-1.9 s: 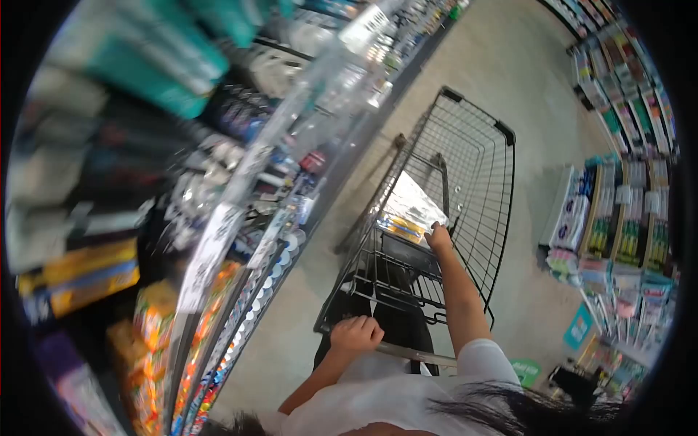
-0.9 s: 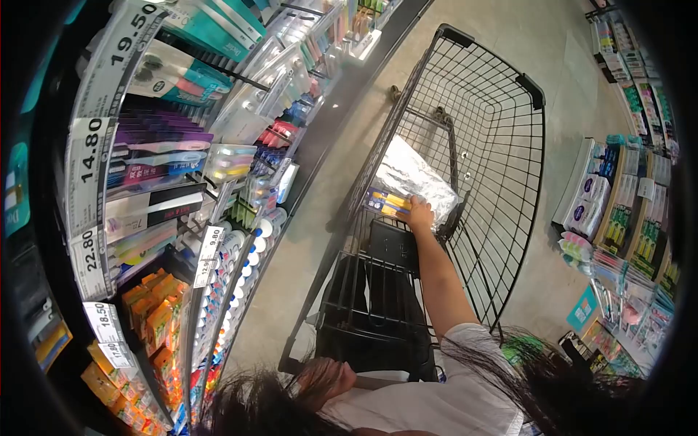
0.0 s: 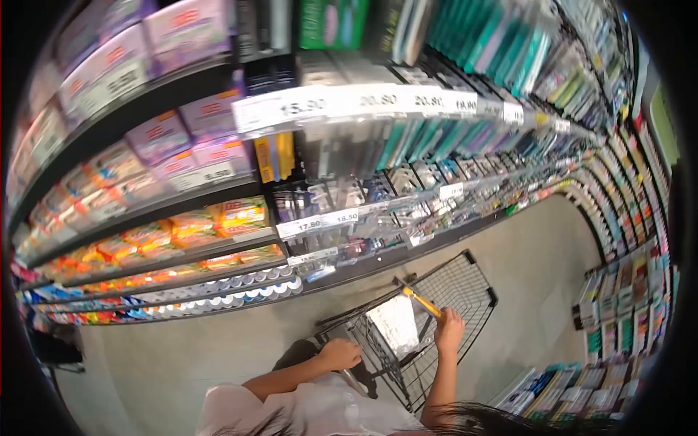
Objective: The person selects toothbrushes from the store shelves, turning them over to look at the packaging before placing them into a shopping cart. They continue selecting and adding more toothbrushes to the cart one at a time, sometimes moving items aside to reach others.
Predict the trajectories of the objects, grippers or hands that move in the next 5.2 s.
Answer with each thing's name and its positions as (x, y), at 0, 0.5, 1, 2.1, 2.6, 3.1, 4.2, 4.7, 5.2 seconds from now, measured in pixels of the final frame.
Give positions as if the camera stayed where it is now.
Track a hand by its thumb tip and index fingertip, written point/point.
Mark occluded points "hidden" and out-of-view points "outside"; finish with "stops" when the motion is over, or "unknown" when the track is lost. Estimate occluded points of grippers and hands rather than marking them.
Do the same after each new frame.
black wire shopping cart: (420, 322) (417, 322) (411, 325) (486, 296) (520, 280) (542, 250) (568, 219) (575, 208) (582, 200)
yellow toothbrush pack: (423, 302) (307, 184) (289, 172) (289, 163) (289, 163) hidden hidden hidden hidden
left hand: (359, 357)/(354, 354) (360, 354)/(355, 351) (360, 355)/(356, 350) (429, 322)/(421, 319) (478, 297)/(468, 295) (509, 264)/(498, 262) (554, 227)/(549, 226) (566, 213)/(561, 213) (573, 206)/(569, 206)
right hand: (440, 319)/(442, 313) (314, 205)/(320, 188) (296, 191)/(307, 171) (513, 315)/(506, 321) unknown

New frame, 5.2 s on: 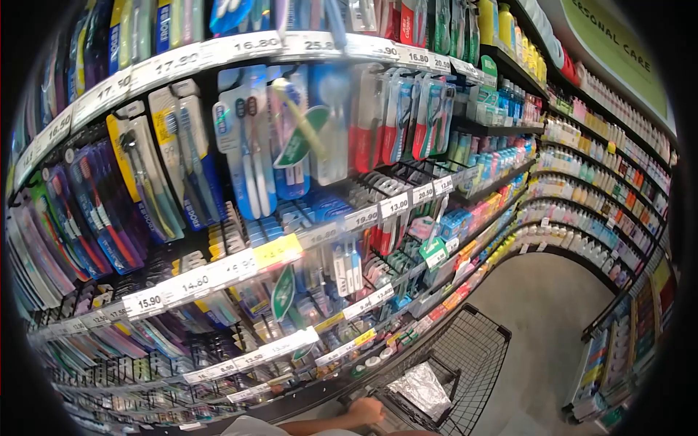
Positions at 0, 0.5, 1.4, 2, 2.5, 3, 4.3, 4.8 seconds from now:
black wire shopping cart: (445, 373) (467, 343) (477, 326) (471, 334) (470, 324) (473, 311) (481, 312) (477, 304)
left hand: (384, 415)/(377, 413) (414, 385)/(408, 384) (432, 364)/(426, 366) (423, 367)/(418, 368) (431, 357)/(427, 357) (439, 343)/(435, 344) (436, 342)/(432, 342) (440, 339)/(435, 338)
right hand: (395, 435)/(403, 429) (421, 408)/(427, 401) (431, 372)/(433, 371) (453, 147)/(460, 139) (442, 135)/(449, 126) (429, 134)/(433, 127) (473, 143)/(468, 141) (483, 144)/(478, 139)

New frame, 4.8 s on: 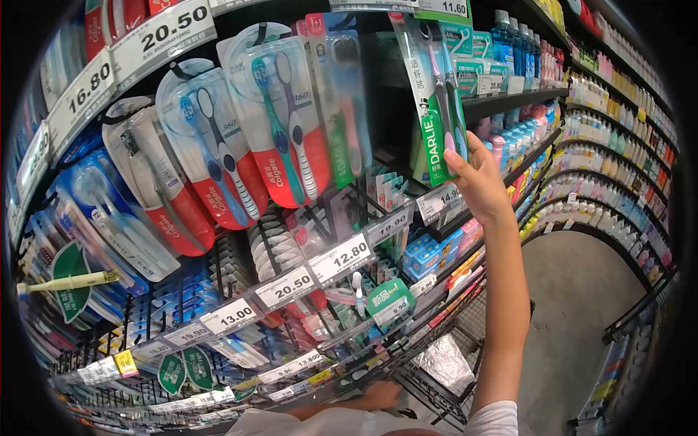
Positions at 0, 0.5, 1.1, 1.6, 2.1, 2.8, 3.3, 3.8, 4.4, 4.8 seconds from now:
black wire shopping cart: (456, 358) (472, 351) (472, 350) (471, 347) (464, 365) (452, 377) (450, 376) (450, 375) (447, 376) (462, 366)
green Darlie toothbrush twin pack: (434, 100) (483, 305) (446, 371) (435, 373) (431, 378) stops
green Darlie toothbrush twin pack: (338, 100) (338, 100) (338, 100) (338, 100) (338, 100) (344, 99) (355, 104) (376, 100) (417, 258) (476, 395)
left hand: (396, 399)/(393, 394) (399, 399)/(397, 395) (394, 403)/(392, 401) (393, 400)/(392, 397) (396, 405)/(395, 400) (392, 402)/(390, 400) (391, 403)/(390, 398) (391, 403)/(390, 397) (389, 402)/(388, 397) (391, 412)/(381, 411)
right hand: (446, 152)/(442, 136) (488, 345)/(491, 328) (449, 387)/(459, 380) (448, 384)/(457, 380) (466, 283)/(471, 277) (331, 160)/(352, 132) (361, 160)/(363, 141) (388, 155)/(399, 144) (461, 313)/(450, 289) (473, 401)/(477, 402)

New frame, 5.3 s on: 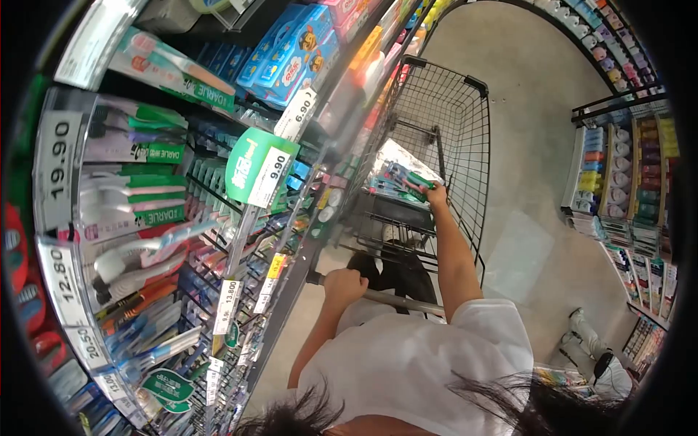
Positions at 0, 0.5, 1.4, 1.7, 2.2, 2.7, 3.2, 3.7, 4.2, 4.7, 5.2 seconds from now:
black wire shopping cart: (423, 177) (425, 175) (425, 173) (427, 176) (424, 173) (409, 205) (409, 207) (401, 208) (402, 216) (417, 187) (414, 169)
green Darlie toothbrush twin pack: (410, 180) (403, 180) (393, 182) stops
green Darlie toothbrush twin pack: hidden hidden hidden hidden hidden hidden hidden hidden hidden (441, 203) (394, 171)
left hand: (363, 279)/(353, 283) (362, 279)/(354, 283) (368, 293)/(363, 293) (369, 296)/(363, 295) (370, 291)/(363, 293) (370, 299)/(359, 296) (363, 285)/(358, 282) (367, 283)/(361, 280) (366, 292)/(353, 290) (359, 289)/(355, 290) (354, 287)/(350, 289)
right hand: (420, 188)/(427, 183) (423, 220)/(428, 216) (409, 197)/(413, 181) (412, 189)/(414, 174) (422, 212)/(423, 201) (361, 165)/(362, 158) unknown

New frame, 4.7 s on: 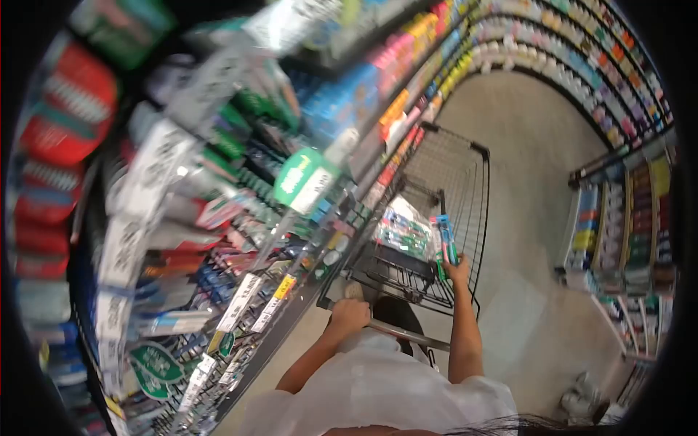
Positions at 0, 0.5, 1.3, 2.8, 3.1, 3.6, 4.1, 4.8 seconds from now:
green Darlie toothbrush twin pack: (445, 245) (404, 218) (406, 221) (403, 218) (400, 221) (399, 221) (403, 229) (403, 229)
right hand: (444, 264)/(458, 255) (415, 237)/(421, 226) (421, 267)/(426, 267) (408, 230)/(416, 223) (407, 233)/(411, 224) (409, 237)/(412, 222) (406, 262)/(413, 244) (342, 271)/(342, 266)

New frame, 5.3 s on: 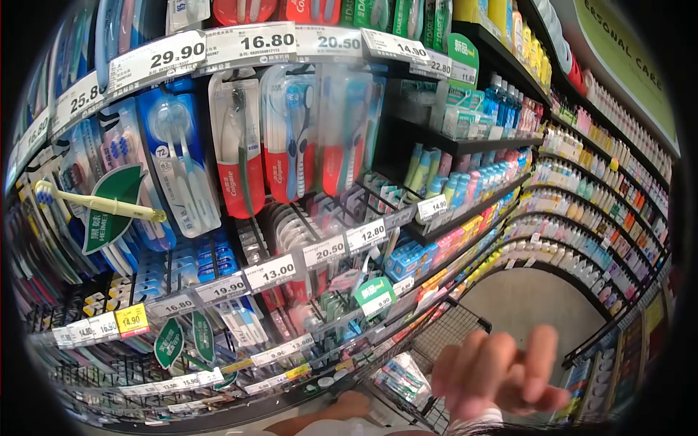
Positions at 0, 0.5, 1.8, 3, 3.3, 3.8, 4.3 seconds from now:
red Colgate toothbrush twin pack: (347, 131) (347, 131) (395, 131) (442, 365) (436, 375) (415, 362) (415, 362)
right hand: (549, 392)/(517, 389) (593, 416)/(575, 420) (413, 180)/(407, 169) (450, 381)/(452, 379) (440, 385)/(440, 386) (423, 366)/(426, 368) (422, 379)/(428, 380)

